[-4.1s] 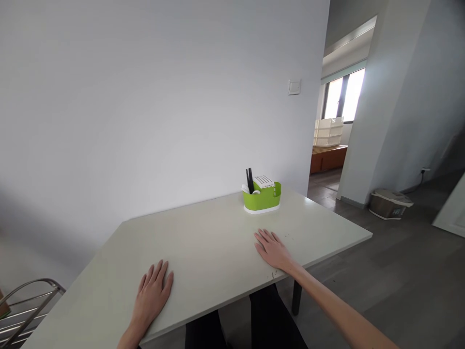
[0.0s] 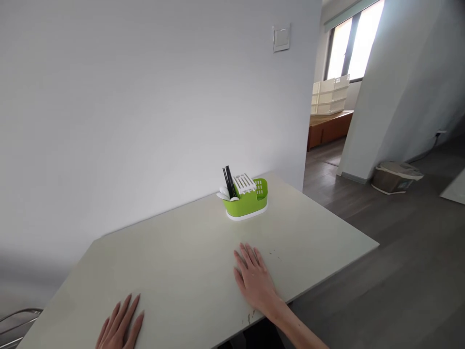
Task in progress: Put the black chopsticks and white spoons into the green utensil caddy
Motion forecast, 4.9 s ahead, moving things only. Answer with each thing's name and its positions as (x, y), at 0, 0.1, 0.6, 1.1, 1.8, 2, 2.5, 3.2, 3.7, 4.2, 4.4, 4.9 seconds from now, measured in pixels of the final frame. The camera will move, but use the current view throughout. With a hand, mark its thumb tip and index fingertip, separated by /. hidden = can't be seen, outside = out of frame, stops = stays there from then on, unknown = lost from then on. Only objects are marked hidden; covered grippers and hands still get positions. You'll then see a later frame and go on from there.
green utensil caddy: (246, 201) (246, 201) (246, 201) (247, 204) (215, 226) (204, 233) (194, 243) stops
bunch of black chopsticks: (230, 183) (230, 183) (230, 183) (230, 183) (230, 183) (230, 183) (230, 183) (172, 224) (101, 265) (74, 334) stops
right hand: (235, 269)/(234, 251) (235, 270)/(234, 252) (239, 272)/(237, 253) (260, 219)/(262, 200) (233, 247)/(229, 224) (224, 257)/(218, 233) (223, 274)/(215, 249) (232, 282)/(228, 263) (232, 282)/(227, 264) (231, 286)/(229, 266) stops

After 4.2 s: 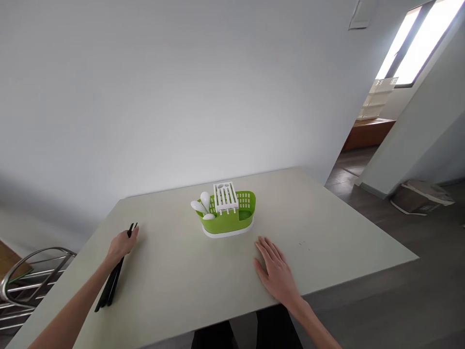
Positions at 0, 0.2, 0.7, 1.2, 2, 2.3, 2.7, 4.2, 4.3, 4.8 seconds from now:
bunch of black chopsticks: (116, 271) (115, 272) (114, 274) (102, 285) stops
white spoon: (209, 216) (209, 216) (209, 216) (209, 216) (146, 227) (142, 260) (137, 267) (130, 276) stops
pair of white spoons: (202, 205) (202, 205) (202, 205) (202, 205) (202, 205) (202, 205) (202, 205) (205, 194) (199, 191) (201, 191)
left hand: (139, 229)/(134, 239) (138, 233)/(136, 240) (136, 237)/(130, 235) (198, 223)/(202, 208) (135, 212)/(136, 210) (143, 239)/(145, 240) (145, 245)/(148, 244) (209, 191)/(204, 193) (203, 189)/(199, 191) (209, 188)/(203, 193)

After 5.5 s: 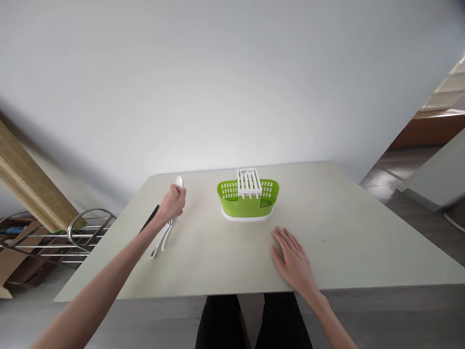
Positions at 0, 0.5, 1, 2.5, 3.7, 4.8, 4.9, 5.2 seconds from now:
green utensil caddy: (248, 199) (248, 199) (248, 199) (248, 199) (238, 198) (180, 189) stops
pair of white spoons: (174, 206) (178, 214) (175, 224) (177, 234) stops
left hand: (186, 188)/(180, 192) (187, 216)/(186, 213) (190, 220)/(189, 217) (158, 253)/(160, 245) (196, 248)/(190, 227) (192, 249)/(195, 235) (192, 249)/(194, 235) (189, 252)/(189, 237)
right hand: (273, 248)/(272, 232) (273, 250)/(273, 233) (274, 251)/(273, 234) (276, 249)/(275, 235) (251, 219)/(248, 200) (216, 213)/(205, 195) (224, 215)/(216, 198) (249, 224)/(248, 209)

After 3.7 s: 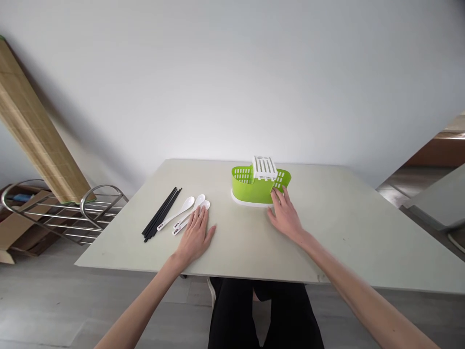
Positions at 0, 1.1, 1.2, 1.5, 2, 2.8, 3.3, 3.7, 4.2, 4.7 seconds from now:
green utensil caddy: (260, 185) (200, 170) stops
left hand: (215, 229)/(210, 208) (211, 228)/(214, 215) (211, 229)/(213, 215) (208, 231)/(209, 217) (195, 238)/(191, 220) (193, 239)/(187, 221) (193, 239)/(186, 222) (188, 234)/(182, 218) (169, 216)/(157, 213) (170, 224)/(159, 219)
right hand: (270, 207)/(270, 188) (235, 198)/(225, 179) (242, 201)/(235, 184) (266, 213)/(265, 199) (275, 223)/(272, 210) (278, 227)/(276, 214) stops

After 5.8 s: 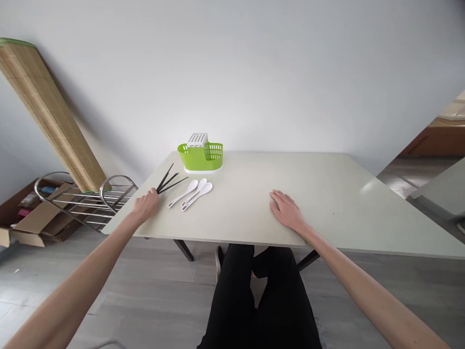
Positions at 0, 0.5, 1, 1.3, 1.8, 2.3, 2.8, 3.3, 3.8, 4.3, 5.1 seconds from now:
green utensil caddy: (201, 156) (201, 156) (201, 156) (201, 156) (201, 156) (201, 156) (201, 156) (201, 156) (201, 156) (201, 156) (254, 156)
bunch of black chopsticks: (161, 187) (210, 183) (240, 192) (243, 195) (245, 198) stops
white spoon: (185, 192) (185, 192) (185, 192) (185, 192) (185, 192) (185, 192) (199, 184) (270, 187) (281, 192) (273, 198) (273, 198)
pair of white spoons: (198, 193) (198, 193) (198, 193) (198, 193) (198, 193) (198, 193) (205, 183) (279, 187) (289, 193) (283, 200) (283, 200)
left hand: (154, 202)/(154, 196) (207, 193)/(205, 192) (234, 204)/(236, 201) (239, 207)/(239, 202) (245, 202)/(237, 197) (196, 196)/(178, 193) (200, 191)/(194, 195) (270, 195)/(263, 198) (283, 201)/(274, 202) (232, 141)/(224, 132) (270, 141)/(265, 134)
right hand: (271, 203)/(270, 194) (272, 203)/(270, 194) (271, 201)/(270, 192) (271, 201)/(270, 192) (271, 202)/(270, 193) (271, 201)/(270, 193) (277, 207)/(272, 196) (297, 208)/(293, 194) (300, 204)/(300, 187) (302, 206)/(305, 191) (302, 203)/(302, 194)

